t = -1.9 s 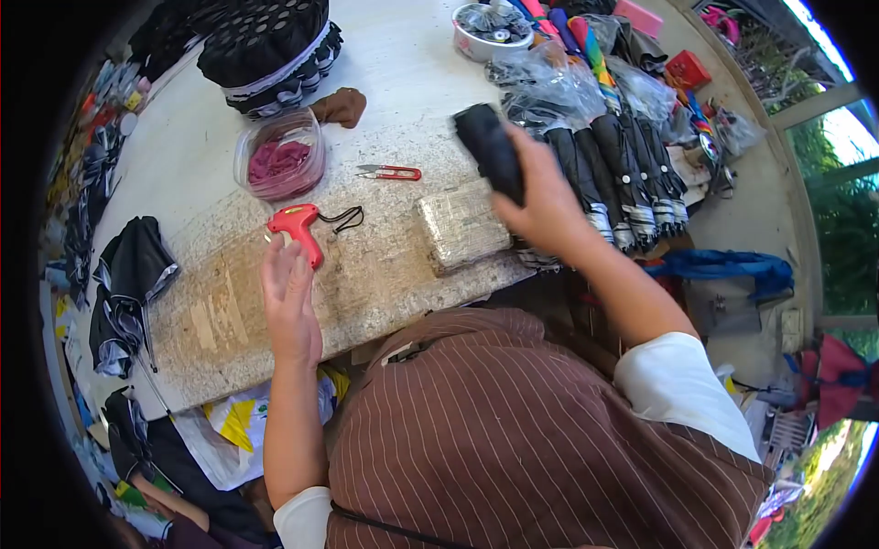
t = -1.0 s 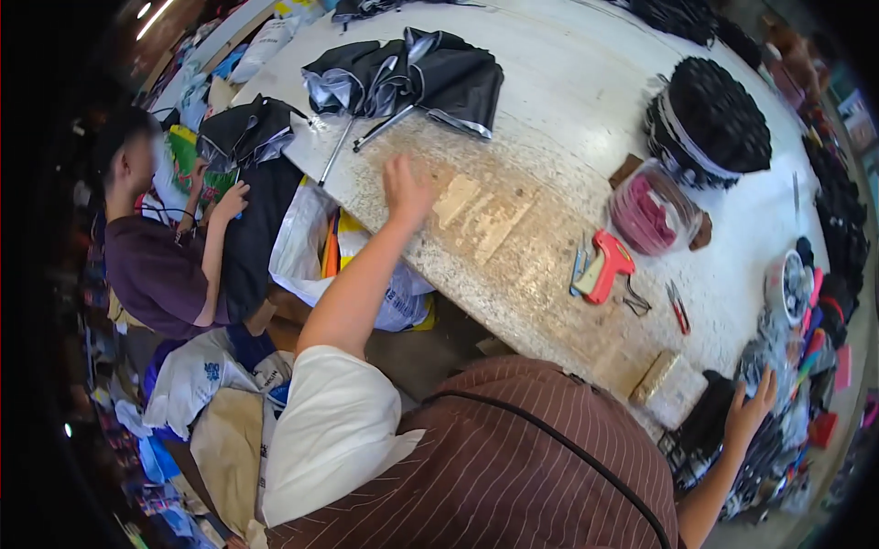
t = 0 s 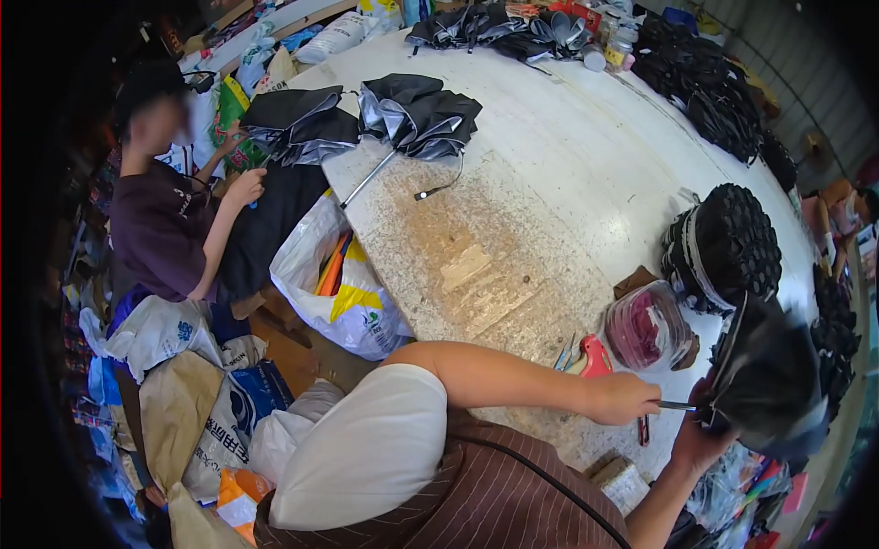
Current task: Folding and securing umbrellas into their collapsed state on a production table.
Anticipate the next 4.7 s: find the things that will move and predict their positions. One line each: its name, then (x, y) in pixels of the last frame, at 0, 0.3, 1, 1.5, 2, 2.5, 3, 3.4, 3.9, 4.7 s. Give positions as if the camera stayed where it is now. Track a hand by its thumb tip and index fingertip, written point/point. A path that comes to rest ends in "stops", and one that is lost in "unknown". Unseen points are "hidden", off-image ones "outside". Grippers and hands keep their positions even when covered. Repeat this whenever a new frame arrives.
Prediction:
black folding umbrella with silver lining: (762, 377) (746, 392) (737, 307) (878, 307) hidden hidden hidden hidden hidden (626, 308)
left hand: (650, 403)/(643, 400) (627, 431)/(623, 427) (642, 426)/(636, 427) (582, 519)/(574, 522) outside outside outside outside (406, 518)/(449, 513) (425, 374)/(431, 331)
right hand: (727, 409)/(726, 381) (709, 416)/(710, 401) (715, 347)/(715, 338) (856, 256)/(841, 241) unknown

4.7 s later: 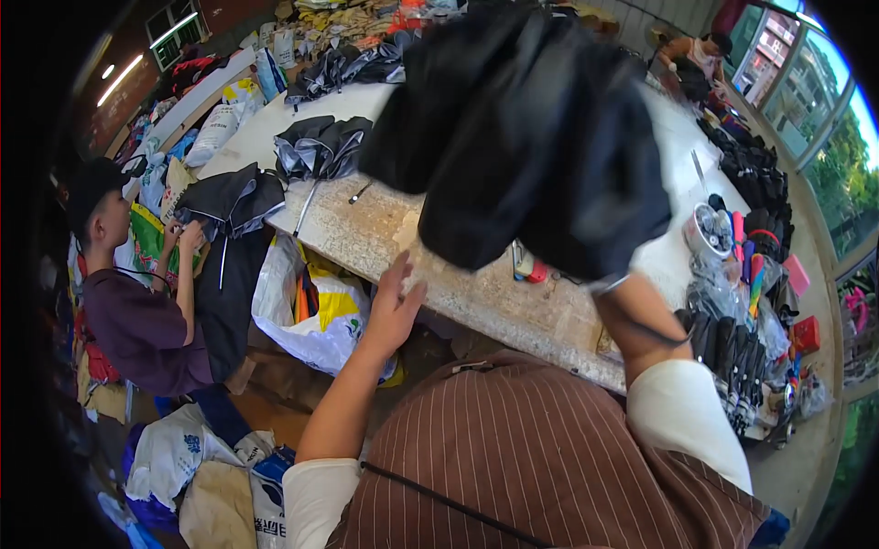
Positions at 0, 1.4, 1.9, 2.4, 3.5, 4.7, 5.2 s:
black folding umbrella with silver lining: (519, 144) (465, 251) (436, 228) (467, 193) (525, 219) (563, 275) (549, 266)
left hand: (422, 288)/(410, 258) (376, 237)/(385, 222) (426, 204)/(404, 181) (427, 157)/(415, 144) (482, 184)/(474, 163) (501, 326)/(470, 309) (532, 327)/(506, 278)
right hand: (545, 169)/(518, 158) (506, 274)/(498, 284) (522, 280)/(498, 285) (518, 228)/(507, 201) (502, 269)/(502, 229) (563, 293)/(571, 255) (562, 283)/(559, 258)

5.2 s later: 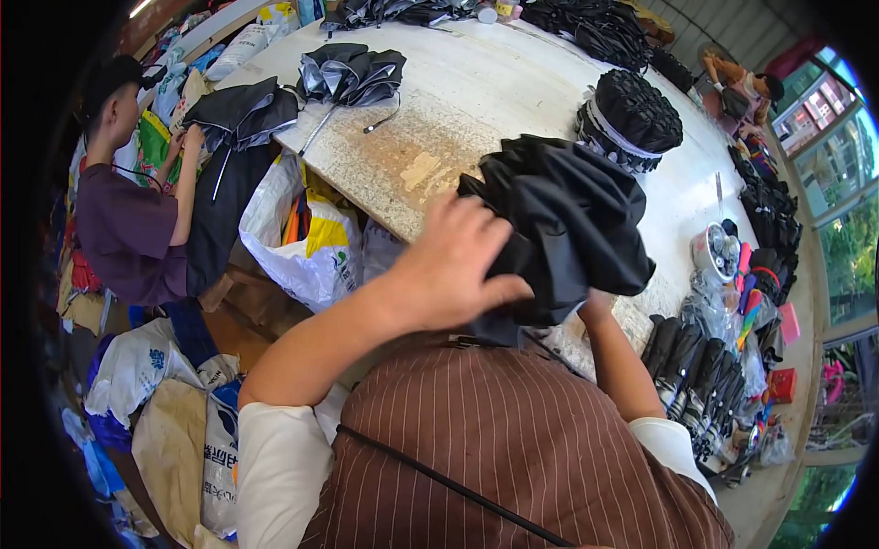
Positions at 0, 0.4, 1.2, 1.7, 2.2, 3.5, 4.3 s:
black folding umbrella with silver lining: (556, 231) (546, 234) (519, 209) (511, 258) (530, 249) (597, 260) (613, 217)
left hand: (533, 283)/(515, 225) (507, 236)/(495, 203) (499, 254)/(567, 270) (486, 151)/(492, 151) (416, 35)/(413, 0) (545, 266)/(546, 244) (552, 233)/(546, 243)
right hand: (563, 255)/(564, 230) (547, 250)/(555, 225) (544, 229)/(530, 215) (550, 208)/(529, 200) (569, 209)/(547, 200) (596, 258)/(579, 265) (584, 262)/(580, 275)

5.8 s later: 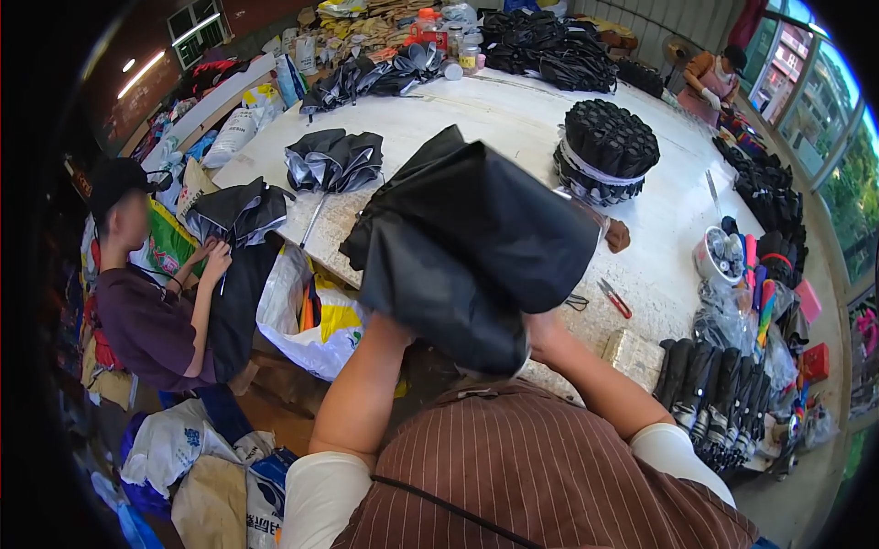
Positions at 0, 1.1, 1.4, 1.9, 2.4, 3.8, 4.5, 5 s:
black folding umbrella with silver lining: (470, 247) (446, 346) (436, 383) (435, 410) (436, 418) (443, 415) (450, 411) (438, 384)
left hand: (426, 253)/(428, 227) (442, 376)/(444, 350) (390, 399)/(411, 345) (371, 424)/(426, 359) (383, 443)/(426, 366) (392, 444)/(428, 358) (420, 432)/(423, 407) (414, 403)/(395, 369)
right hand: (492, 335)/(488, 292) (495, 436)/(494, 410) (489, 378)/(494, 364) (481, 377)/(496, 373) (491, 395)/(480, 386) (484, 396)/(487, 380) (514, 413)/(522, 391) (477, 387)/(474, 370)

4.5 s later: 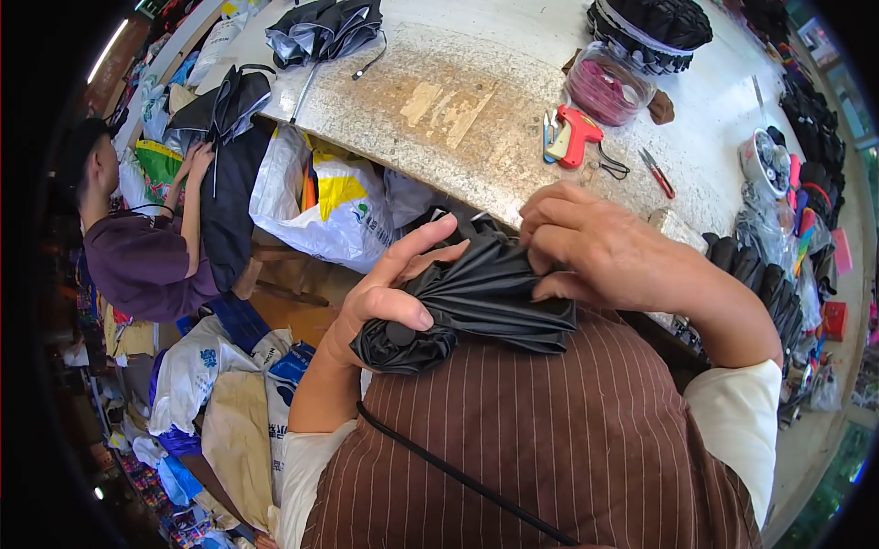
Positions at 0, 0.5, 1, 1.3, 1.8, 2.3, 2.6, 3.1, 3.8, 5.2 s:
black folding umbrella with silver lining: (464, 295) (447, 257) (386, 117) (489, 138) (463, 151) (441, 178) (451, 205) (499, 214) (509, 197) (533, 157)
left hand: (424, 325)/(427, 290) (416, 284)/(390, 240) (376, 91)/(325, 17) (441, 83)/(391, 2) (411, 119)/(376, 62) (395, 155)/(362, 117) (422, 191)/(390, 144) (517, 268)/outside (500, 86)/outside (500, 88)/(527, 92)
right hand: (548, 299)/(560, 268) (501, 261)/(497, 237) (420, 128)/(405, 81) (492, 185)/(446, 160) (582, 136)/(565, 106) (564, 204)/(566, 181) (541, 215)/(544, 207) (496, 303)/(464, 224) (521, 258)/(507, 218) (574, 133)/(561, 122)

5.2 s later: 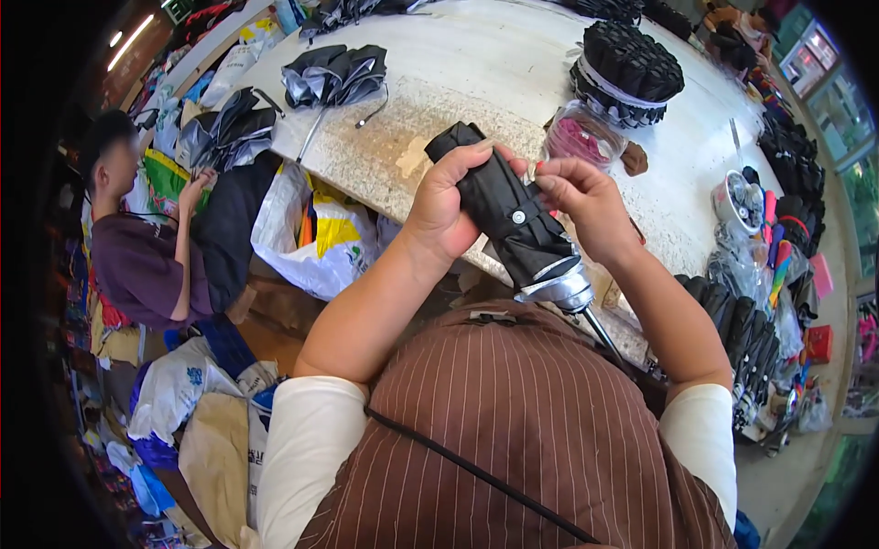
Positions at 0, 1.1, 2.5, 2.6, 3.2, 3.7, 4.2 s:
black folding umbrella with silver lining: (505, 209) (474, 237) (486, 186) (475, 182) (495, 208) (483, 203) (487, 207)
left hand: (479, 149)/(501, 153) (469, 195)/(459, 195) (482, 128)/(468, 122) (470, 122)/(457, 121) (495, 154)/(484, 152) (468, 139)/(467, 143) (494, 153)/(482, 140)
right hand: (543, 187)/(533, 178) (506, 265)/(491, 241) (509, 266)/(516, 214) (517, 247)/(534, 199) (520, 244)/(522, 232) (518, 262)/(525, 250) (531, 275)/(541, 220)

